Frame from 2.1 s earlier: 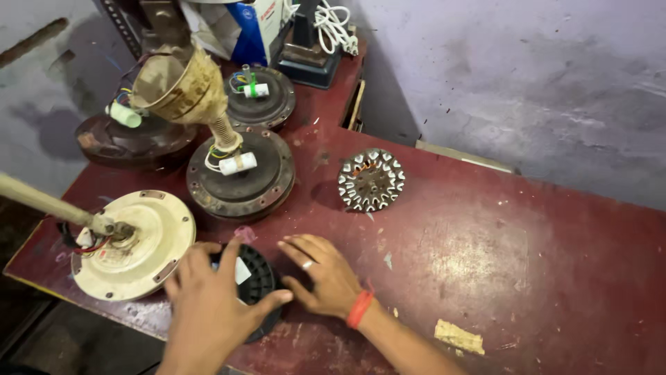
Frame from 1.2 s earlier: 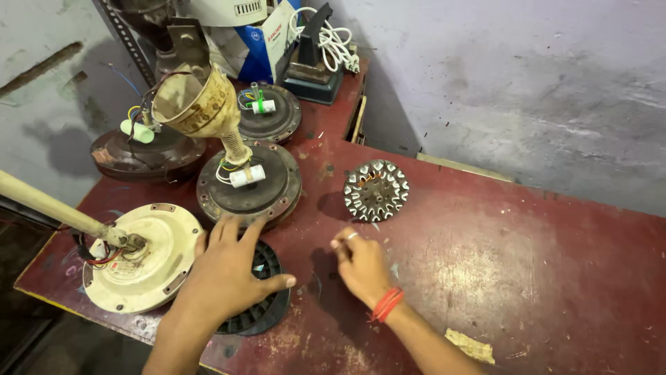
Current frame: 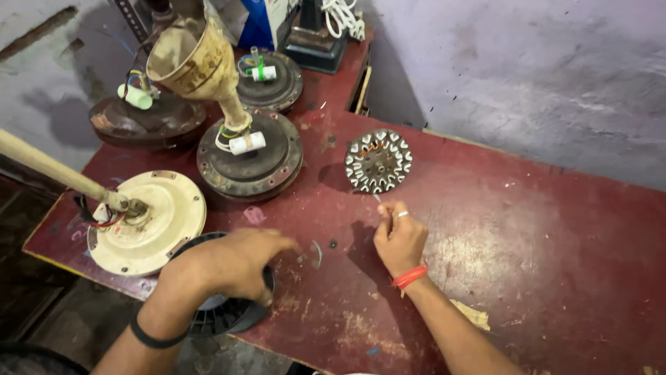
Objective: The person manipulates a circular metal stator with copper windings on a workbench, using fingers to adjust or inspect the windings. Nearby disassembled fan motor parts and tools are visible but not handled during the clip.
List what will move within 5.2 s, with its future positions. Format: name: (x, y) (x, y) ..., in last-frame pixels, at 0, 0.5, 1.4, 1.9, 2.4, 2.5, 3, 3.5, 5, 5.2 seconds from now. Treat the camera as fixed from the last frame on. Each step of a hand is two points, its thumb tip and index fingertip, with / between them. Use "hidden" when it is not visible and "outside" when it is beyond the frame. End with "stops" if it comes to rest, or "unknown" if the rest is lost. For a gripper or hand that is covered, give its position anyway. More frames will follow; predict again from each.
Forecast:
black plastic wire spool: (219, 283) (214, 277) (196, 278) stops
left hand: (276, 303)/(295, 239) (281, 245)/(263, 249) (300, 228)/(302, 204) (377, 148)/(374, 114) (366, 156)/(389, 140) (360, 159)/(388, 143) (362, 158)/(381, 150) (358, 151)/(381, 130) (368, 145)/(372, 127) (366, 149)/(372, 130)
right hand: (385, 208)/(385, 211) (392, 202)/(394, 206) (427, 209)/(422, 215) (421, 200)/(421, 202) (381, 156)/(390, 159) (383, 157)/(389, 159) (398, 143)/(398, 142) (387, 120)/(391, 118) (403, 128)/(404, 133) (403, 127)/(409, 129)

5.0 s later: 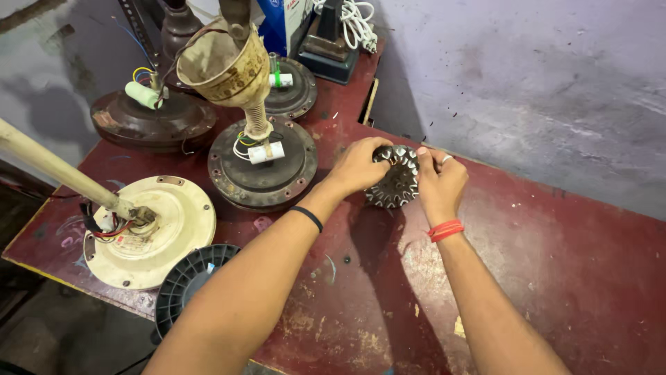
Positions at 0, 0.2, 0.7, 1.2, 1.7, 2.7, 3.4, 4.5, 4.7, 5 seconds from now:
round slotted metal stator: (390, 177) (391, 178) (389, 178) (388, 179) (391, 179) (391, 180) (372, 185) (376, 201) stops
left hand: (385, 163)/(388, 145) (382, 166)/(388, 147) (382, 171)/(391, 153) (386, 169)/(388, 160) (390, 167)/(386, 166) (394, 169)/(384, 151) (380, 175)/(383, 160) (373, 185)/(388, 175) (372, 186)/(387, 170) (375, 184)/(381, 170)
right hand: (422, 149)/(421, 153) (423, 149)/(427, 150) (412, 150)/(417, 151) (407, 165)/(411, 167) (408, 168)/(410, 170) (396, 229)/(395, 228) (394, 261)/(396, 262) (390, 184)/(392, 178) (392, 191)/(392, 182) (388, 186)/(388, 183)

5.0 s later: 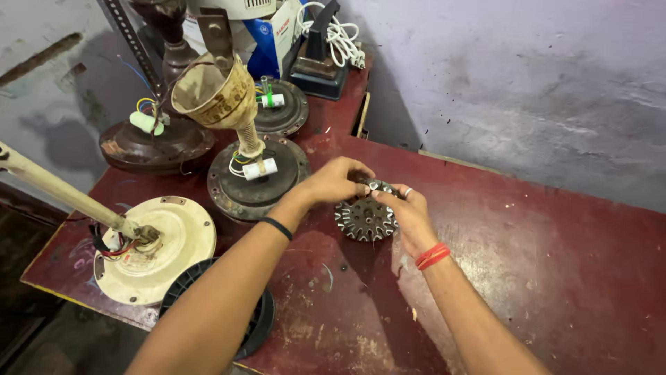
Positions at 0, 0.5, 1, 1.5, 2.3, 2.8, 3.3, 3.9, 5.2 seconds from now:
left hand: (366, 193)/(372, 179) (369, 197)/(372, 176) (370, 197)/(374, 183) (375, 198)/(374, 176) (361, 192)/(377, 174) (356, 191)/(378, 176) (352, 188)/(375, 173) (368, 195)/(372, 179) (360, 195)/(361, 200)
right hand: (377, 194)/(378, 190) (379, 198)/(381, 190) (374, 209)/(388, 203) (377, 216)/(376, 216) (386, 175)/(387, 180) (386, 171)/(394, 173) (368, 199)/(372, 200) (382, 196)/(380, 191) (377, 212)/(378, 207)

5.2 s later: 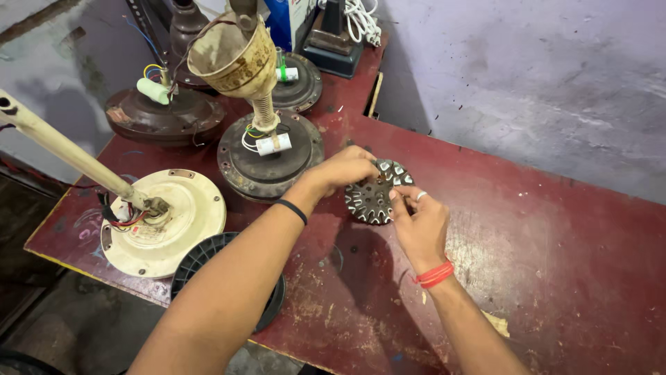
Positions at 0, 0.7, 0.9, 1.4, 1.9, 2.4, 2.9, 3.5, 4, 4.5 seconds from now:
left hand: (375, 176)/(375, 181) (381, 180)/(380, 181) (382, 178)/(381, 179) (378, 185)/(379, 181) (380, 185)/(380, 182) (382, 183)/(387, 165) (385, 184)/(383, 167) (383, 180)/(387, 162) (379, 189)/(390, 162) (378, 175)/(401, 160)
right hand: (394, 193)/(394, 189) (393, 223)/(390, 223) (397, 225)/(394, 225) (386, 195)/(397, 189) (400, 220)/(397, 224) (397, 232)/(394, 237) (372, 293)/(370, 294) (385, 191)/(390, 192) (393, 225)/(390, 225) (409, 152)/(410, 159)

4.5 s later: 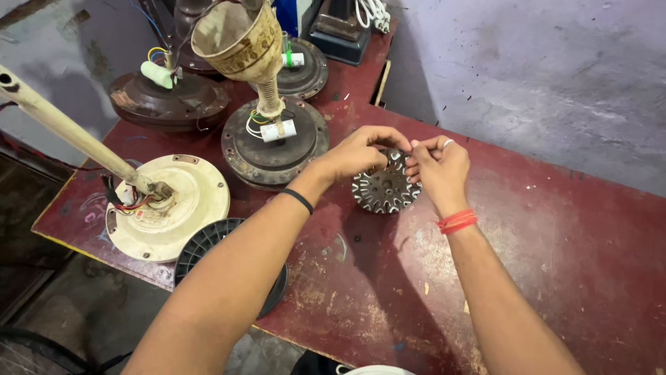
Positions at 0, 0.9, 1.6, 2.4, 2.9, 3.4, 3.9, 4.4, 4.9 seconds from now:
left hand: (382, 165)/(406, 150) (375, 153)/(399, 144) (378, 143)/(391, 135) (385, 166)/(391, 150) (386, 168)/(388, 163) (387, 169)/(382, 170) (385, 170)/(383, 170) (391, 175)/(395, 153) (393, 170)/(393, 154)
right hand: (414, 141)/(416, 149) (383, 169)/(392, 167) (384, 174)/(388, 170) (394, 169)/(397, 162) (406, 175)/(402, 178) (398, 201)/(396, 205) (405, 225)/(404, 228) (395, 249)/(390, 251) (378, 282)/(377, 286)

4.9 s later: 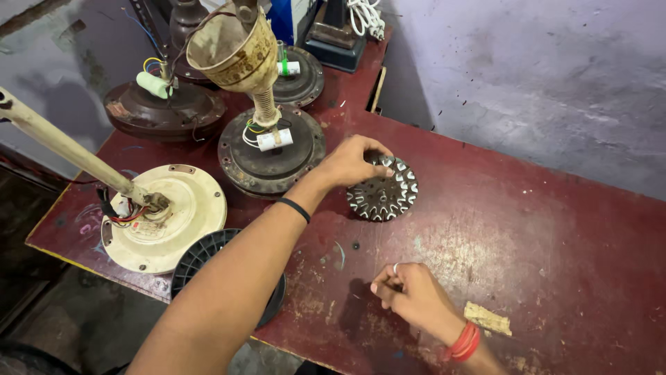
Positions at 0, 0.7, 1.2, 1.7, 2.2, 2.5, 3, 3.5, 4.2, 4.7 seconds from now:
left hand: (389, 175)/(389, 159) (385, 176)/(388, 159) (391, 185)/(390, 159) (388, 177)/(395, 152) (373, 169)/(398, 160) (374, 171)/(396, 159) (373, 179)/(396, 174) (369, 178)/(392, 176) (370, 166)/(392, 160) (375, 163)/(388, 156)
right hand: (376, 287)/(375, 292) (389, 187)/(393, 187) (383, 264)/(380, 264) (372, 199)/(384, 203) (383, 186)/(394, 190) (379, 183)/(393, 193) (385, 199)/(390, 202) (414, 171)/(411, 173) (400, 153)/(404, 151) (402, 163)/(397, 156)

